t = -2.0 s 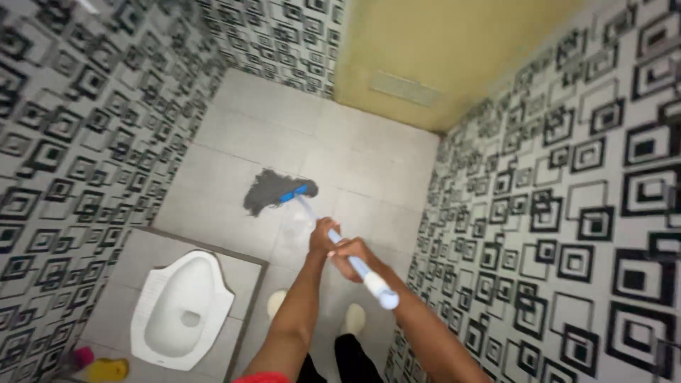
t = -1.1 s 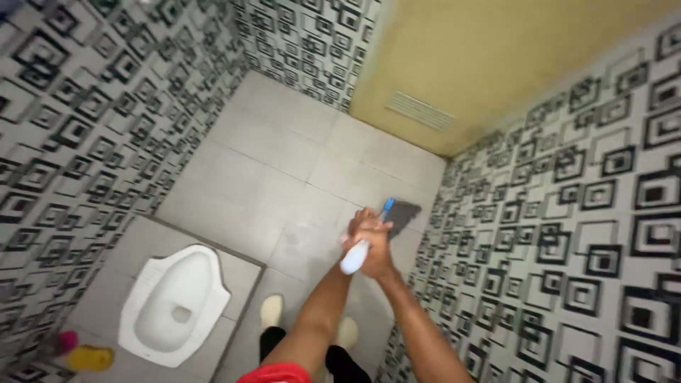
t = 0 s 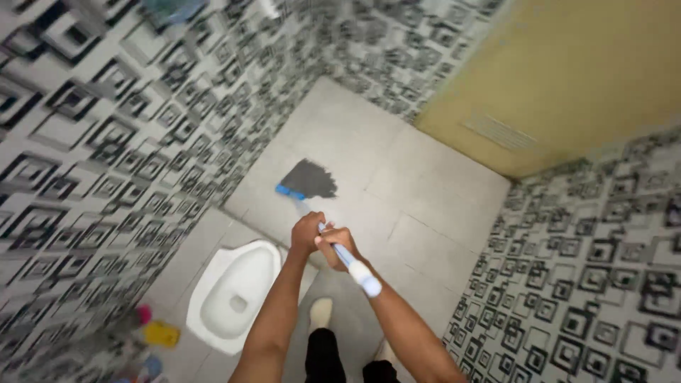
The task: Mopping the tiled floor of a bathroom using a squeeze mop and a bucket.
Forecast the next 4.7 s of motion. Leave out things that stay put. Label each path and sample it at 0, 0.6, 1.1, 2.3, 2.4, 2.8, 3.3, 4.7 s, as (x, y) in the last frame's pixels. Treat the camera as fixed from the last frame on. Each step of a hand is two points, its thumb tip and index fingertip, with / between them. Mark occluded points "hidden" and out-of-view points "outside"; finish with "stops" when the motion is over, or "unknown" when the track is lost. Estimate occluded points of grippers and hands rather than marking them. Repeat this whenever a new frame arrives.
mop with pale blue handle and grey string head: (303, 209) (433, 207) (455, 228) (322, 170) (348, 158) (479, 138) (521, 179) (358, 125)
left hand: (328, 225)/(321, 223) (448, 240)/(447, 228) (448, 261)/(450, 258) (342, 183)/(338, 183) (367, 176)/(362, 177) (488, 168)/(485, 168) (515, 217)/(520, 210) (375, 147)/(369, 152)
right hand: (318, 236)/(326, 246) (462, 240)/(469, 253) (449, 257)/(465, 273) (351, 184)/(374, 191) (382, 177)/(405, 184) (512, 178)/(521, 190) (540, 193)/(540, 212) (382, 143)/(403, 151)

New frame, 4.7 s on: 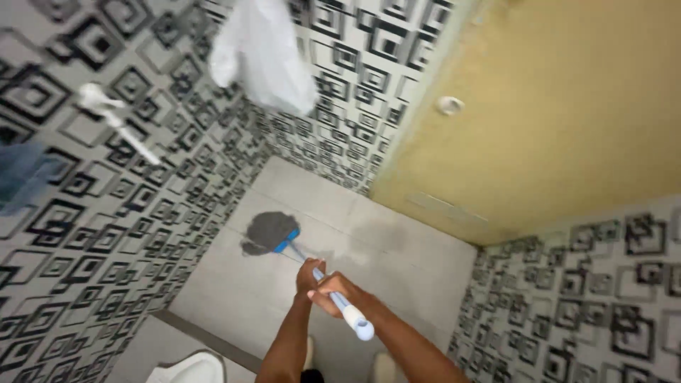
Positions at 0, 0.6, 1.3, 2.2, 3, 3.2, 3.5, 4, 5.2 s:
mop with pale blue handle and grey string head: (298, 253) (468, 272) (367, 264) (243, 294) (455, 276) (466, 287) (463, 261) (365, 256) (284, 141)
left hand: (325, 261)/(320, 265) (482, 309)/(479, 301) (384, 286)/(378, 288) (283, 301)/(276, 302) (459, 301)/(451, 302) (466, 314)/(463, 309) (481, 277)/(478, 271) (378, 239)/(369, 232) (312, 166)/(304, 163)
right hand: (314, 296)/(339, 302) (507, 315)/(513, 336) (368, 314)/(387, 321) (263, 364)/(285, 364) (477, 336)/(488, 355) (479, 340)/(491, 358) (532, 312)/(538, 330) (416, 302)/(424, 320) (305, 135)/(317, 145)

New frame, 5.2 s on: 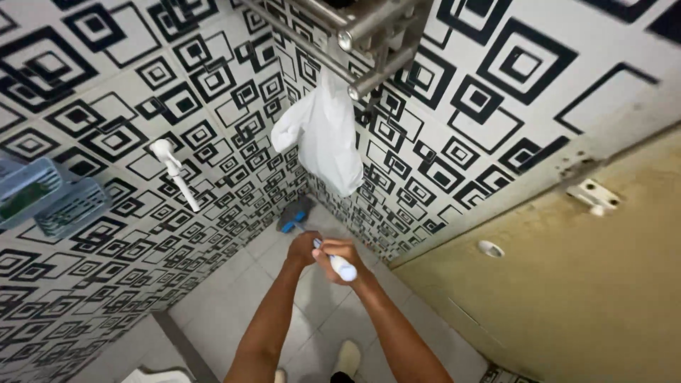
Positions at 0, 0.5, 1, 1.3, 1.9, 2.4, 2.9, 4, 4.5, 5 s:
mop with pale blue handle and grey string head: (303, 230) (316, 239) (349, 268) (385, 305) outside (434, 371) (297, 293) (416, 377) outside (321, 332)
left hand: (325, 247)/(320, 241) (344, 267)/(339, 259) (369, 301)/(363, 297) (399, 338)/(395, 333) outside outside (318, 319)/(317, 312) outside outside (336, 366)/(337, 362)
right hand: (315, 251)/(324, 261) (331, 272)/(341, 281) (358, 314)/(363, 329) (401, 370)/outside outside outside (278, 333)/(278, 340) outside outside outside

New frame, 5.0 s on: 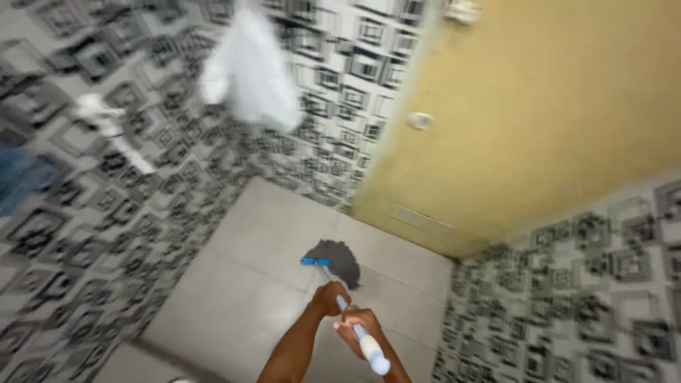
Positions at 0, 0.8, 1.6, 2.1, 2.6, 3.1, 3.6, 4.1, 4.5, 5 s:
mop with pale blue handle and grey string head: (325, 274) (224, 304) (424, 341) (397, 337) (250, 319) (189, 335) (319, 324) (442, 368) (401, 372) (210, 380)
left hand: (348, 308)/(347, 305) (268, 319)/(264, 325) outside/(435, 382) (418, 375)/(417, 371) (284, 343)/(279, 341) (233, 343)/(228, 350) (348, 345)/(345, 349) outside outside outside
right hand: (336, 326)/(351, 331) (256, 360)/(266, 367) outside outside outside outside outside outside outside outside

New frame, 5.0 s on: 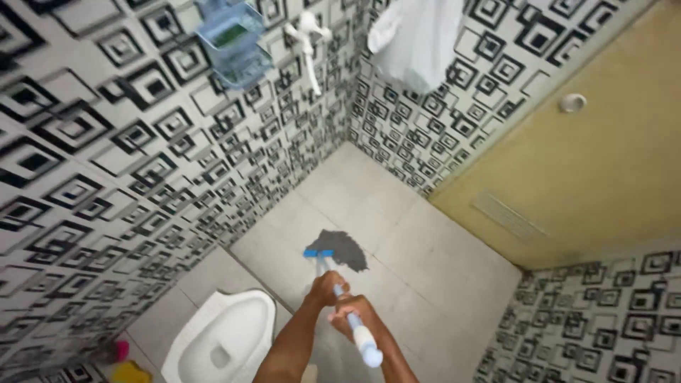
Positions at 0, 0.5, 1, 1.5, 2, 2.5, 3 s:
mop with pale blue handle and grey string head: (325, 267) (271, 268) (353, 290) (446, 346) (507, 308) (524, 316) outside
left hand: (350, 289)/(343, 286) (301, 287)/(293, 281) (372, 307)/(367, 299) (439, 358)/(441, 347) (497, 334)/(492, 322) (502, 359)/(505, 359) outside
right hand: (333, 320)/(347, 323) (275, 335)/(283, 339) (378, 359)/(386, 365) (460, 380)/outside (561, 368)/outside outside outside

